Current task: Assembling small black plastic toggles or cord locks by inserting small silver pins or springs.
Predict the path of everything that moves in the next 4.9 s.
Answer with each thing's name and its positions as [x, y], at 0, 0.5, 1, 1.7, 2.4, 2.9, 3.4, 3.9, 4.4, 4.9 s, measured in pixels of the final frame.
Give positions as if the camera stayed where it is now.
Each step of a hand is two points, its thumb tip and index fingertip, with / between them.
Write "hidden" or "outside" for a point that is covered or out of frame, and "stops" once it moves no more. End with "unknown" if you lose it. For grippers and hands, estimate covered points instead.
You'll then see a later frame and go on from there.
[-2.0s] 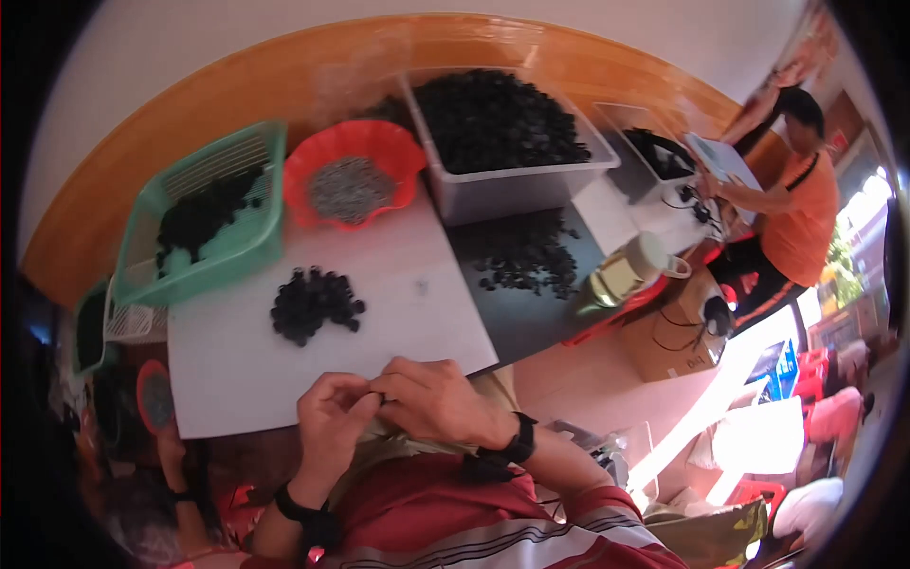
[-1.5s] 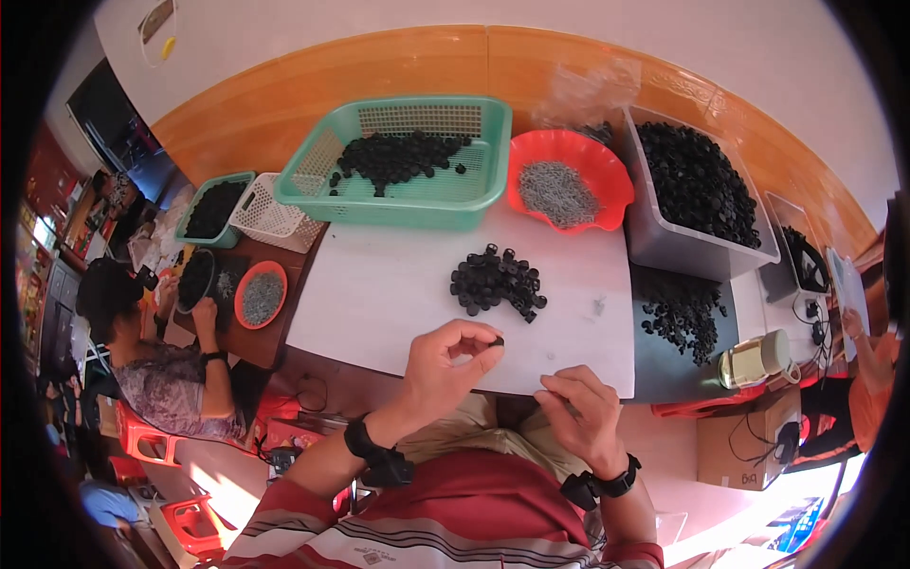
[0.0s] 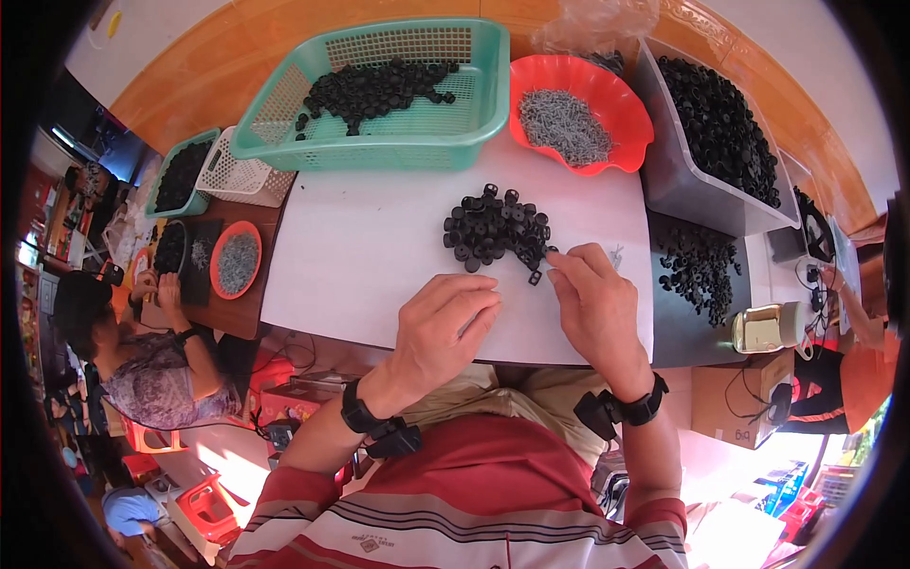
black cord lock plunger: [550, 252] [547, 259] [528, 330] [539, 334] [556, 335] [551, 340] [552, 337] [566, 355] [580, 360] [568, 353]
small silver spring: hidden hidden hidden [612, 260] [561, 334] [556, 337] [559, 342] hidden hidden hidden
left hand: [491, 306]/[490, 298] [500, 314]/[501, 300] [517, 332]/[521, 315] [531, 338]/[541, 326] [552, 328]/[559, 326] [538, 325]/[554, 328] [535, 331]/[554, 321] [554, 351]/[565, 341] [561, 353]/[567, 352] [551, 340]/[561, 330]
right hand: [554, 280]/[551, 259] [552, 277]/[548, 255] [559, 335]/[560, 314] [613, 286]/[611, 279] [567, 339]/[574, 336] [565, 344]/[564, 332] [570, 349]/[569, 334] [582, 374]/[578, 352] [570, 373]/[583, 350] [557, 364]/[568, 332]

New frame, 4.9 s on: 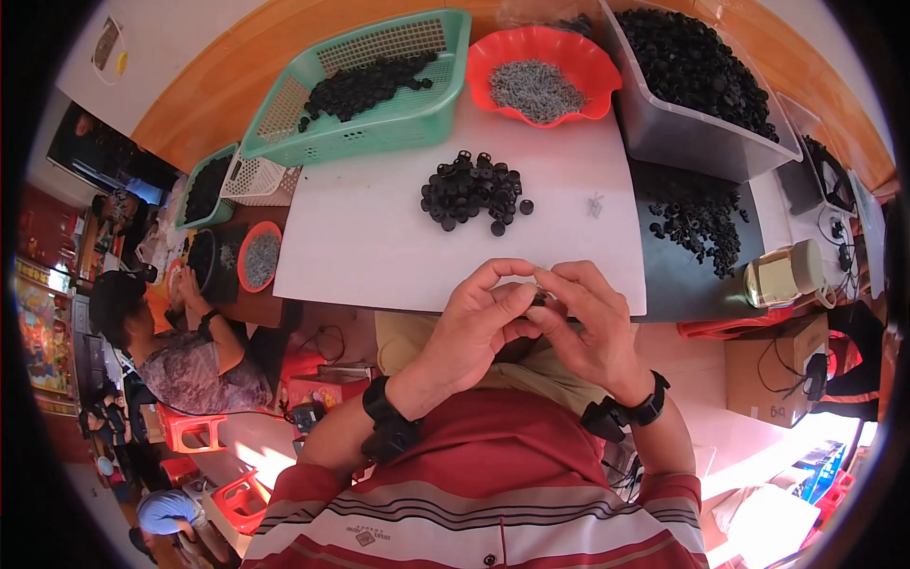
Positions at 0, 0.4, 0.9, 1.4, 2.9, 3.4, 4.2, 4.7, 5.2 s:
black cord lock plunger: [540, 299] [544, 292] [546, 284] [550, 285] [573, 277] [556, 267] [556, 273] [542, 273] [544, 277]
black round cord lock housing: [498, 228] [498, 228] [498, 228] [498, 228] [511, 261] [529, 265] [529, 269] [531, 268] [536, 271]
left hand: [522, 286]/[535, 278] [526, 282]/[543, 272] [522, 277]/[538, 270] [530, 281]/[537, 266] [508, 263]/[509, 254] [515, 265]/[529, 252] [508, 268]/[522, 254] [507, 266]/[522, 252] [515, 272]/[528, 255]
right hand: [535, 313]/[537, 277] [541, 305]/[547, 279] [542, 298]/[552, 276] [548, 291]/[557, 268] [569, 288]/[575, 267] [551, 278]/[561, 253] [552, 280]/[559, 255] [539, 283]/[545, 256] [541, 285]/[545, 257]

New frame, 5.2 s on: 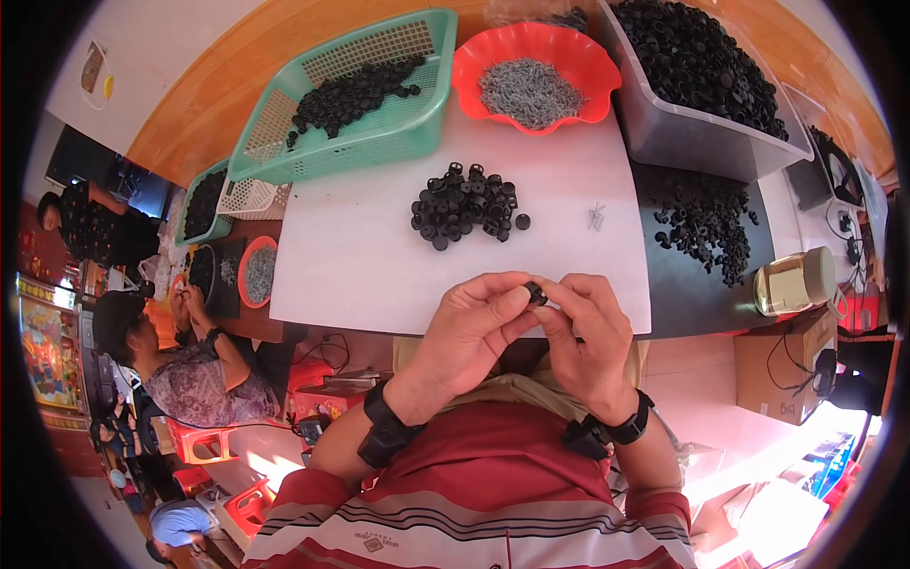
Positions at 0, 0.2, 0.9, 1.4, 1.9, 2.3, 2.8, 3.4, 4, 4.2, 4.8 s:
black cord lock plunger: [542, 299] [544, 302] [553, 304] [552, 302] [556, 305] [558, 310] [558, 311] [553, 312] [540, 322] [535, 322] [531, 320]
black round cord lock housing: [533, 293] [536, 295] [546, 298] [546, 298] [550, 301] [554, 306] [553, 307] [550, 309] [538, 319] [533, 321] [529, 317]
left hand: [511, 293]/[524, 275] [516, 297]/[529, 279] [529, 305]/[543, 288] [532, 304]/[545, 288] [535, 312]/[545, 292] [538, 314]/[550, 298] [536, 316]/[545, 300] [533, 316]/[546, 301] [528, 324]/[534, 310] [524, 324]/[530, 312] [519, 322]/[527, 308]
right hand: [539, 307]/[542, 278] [541, 310]/[545, 281] [549, 312]/[558, 286] [551, 308]/[559, 282] [551, 311]/[561, 287] [551, 313]/[566, 298] [549, 314]/[567, 299] [546, 320]/[561, 306] [620, 218]/[610, 202] [619, 212]/[599, 192] [623, 220]/[610, 203]

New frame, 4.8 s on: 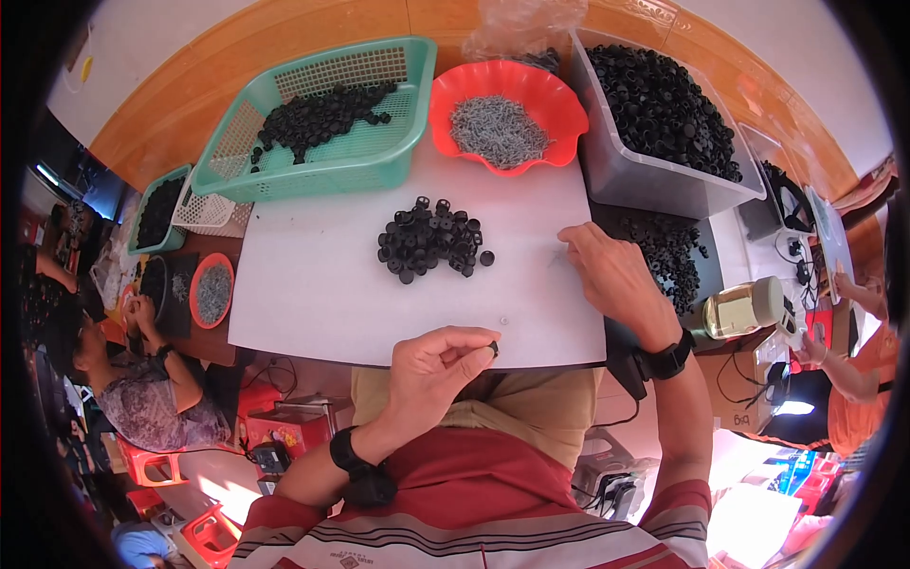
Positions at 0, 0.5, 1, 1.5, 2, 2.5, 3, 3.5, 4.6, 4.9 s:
black cord lock plunger: [495, 351] [493, 341] [492, 329] [466, 303] hidden hidden hidden hidden hidden hidden
black round cord lock housing: [492, 349] [490, 339] [487, 327] [465, 301] [389, 117] [338, 147] stops
left hand: [484, 354]/[491, 340] [484, 347]/[490, 332] [482, 339]/[488, 324] [457, 313]/[462, 299] [395, 159]/[384, 128] [561, 278]/[566, 249] [540, 307]/[544, 292] [480, 273]/[486, 254] [449, 288]/[453, 274] [464, 286]/[466, 267]
right hand: [580, 256]/[569, 241] [582, 260]/[577, 240] [588, 261]/[578, 230] [590, 262]/[579, 239] [585, 259]/[585, 242] [582, 277]/[589, 260] [565, 311]/[567, 292] [562, 324]/[558, 312] [553, 329]/[550, 317] [552, 331]/[549, 320]

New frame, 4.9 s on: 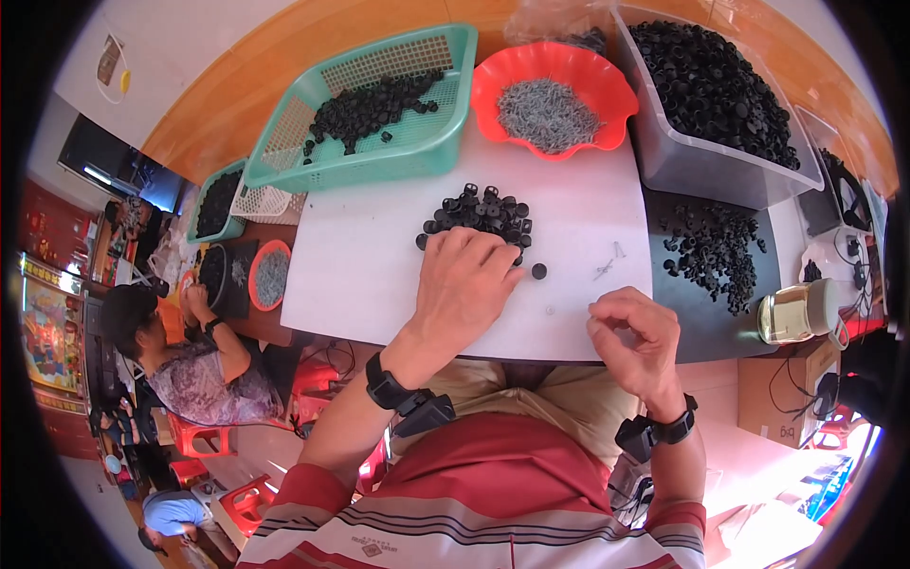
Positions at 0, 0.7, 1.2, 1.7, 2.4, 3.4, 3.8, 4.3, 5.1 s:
small silver spring: hidden [574, 312] [546, 325] [554, 334] hidden hidden [592, 309] [592, 308] [577, 315]
black cord lock plunger: [518, 260] [524, 290] [537, 322] [548, 330] [556, 333] [571, 326] [601, 315] [602, 315] [587, 320]
black round cord lock housing: [539, 270] [539, 270] [539, 270] [539, 270] [539, 270] [539, 270] [541, 274] [540, 292] [548, 306]
left hand: [513, 274]/[514, 255] [518, 299]/[524, 280] [525, 325]/[535, 309] [536, 335]/[547, 320] [538, 331]/[549, 321] [550, 321]/[560, 304] [539, 283]/[538, 260] [544, 300]/[544, 279] [535, 302]/[553, 288]
right hand: [598, 325]/[595, 313] [583, 323]/[587, 311] [552, 339]/[554, 330] [560, 343]/[561, 331] [548, 345]/[559, 309] [560, 332]/[573, 312] [587, 324]/[607, 304] [592, 327]/[608, 303] [578, 331]/[593, 308]

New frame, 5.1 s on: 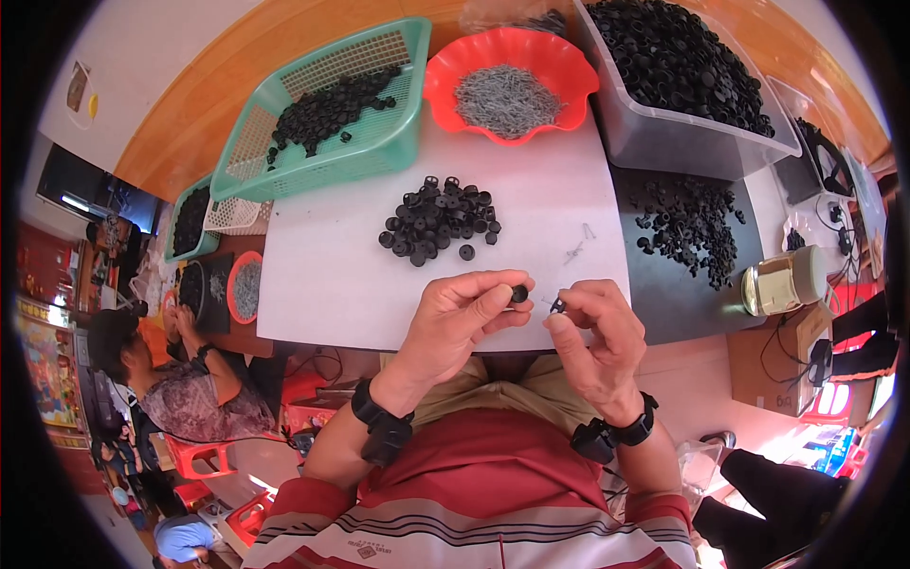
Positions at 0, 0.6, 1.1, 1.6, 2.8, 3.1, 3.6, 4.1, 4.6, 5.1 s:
black cord lock plunger: [559, 306] [543, 311] [545, 314] [544, 317] [552, 324] [544, 320] hidden hidden hidden hidden
black round cord lock housing: [518, 294] [532, 305] [536, 309] [539, 313] [549, 321] [541, 319] [485, 190] hidden hidden hidden
black cord lock plunger: [492, 238] [492, 238] [492, 238] [492, 238] [492, 238] [492, 238] [492, 238] [492, 238] [493, 238] [490, 288]
left hand: [503, 291]/[522, 276] [513, 304]/[531, 288] [518, 311]/[532, 295] [522, 313]/[536, 297] [538, 329]/[548, 315] [530, 317]/[539, 304] [476, 206]/[474, 192] [400, 192]/[397, 176] [455, 297]/[452, 288] [468, 306]/[473, 288]
right hand: [551, 318]/[564, 293] [538, 323]/[548, 301] [539, 326]/[545, 299] [543, 328]/[548, 303] [541, 332]/[553, 320] [535, 328]/[548, 308] [543, 327]/[552, 315] [536, 303]/[539, 291] [505, 257]/[502, 238] [495, 298]/[497, 276]

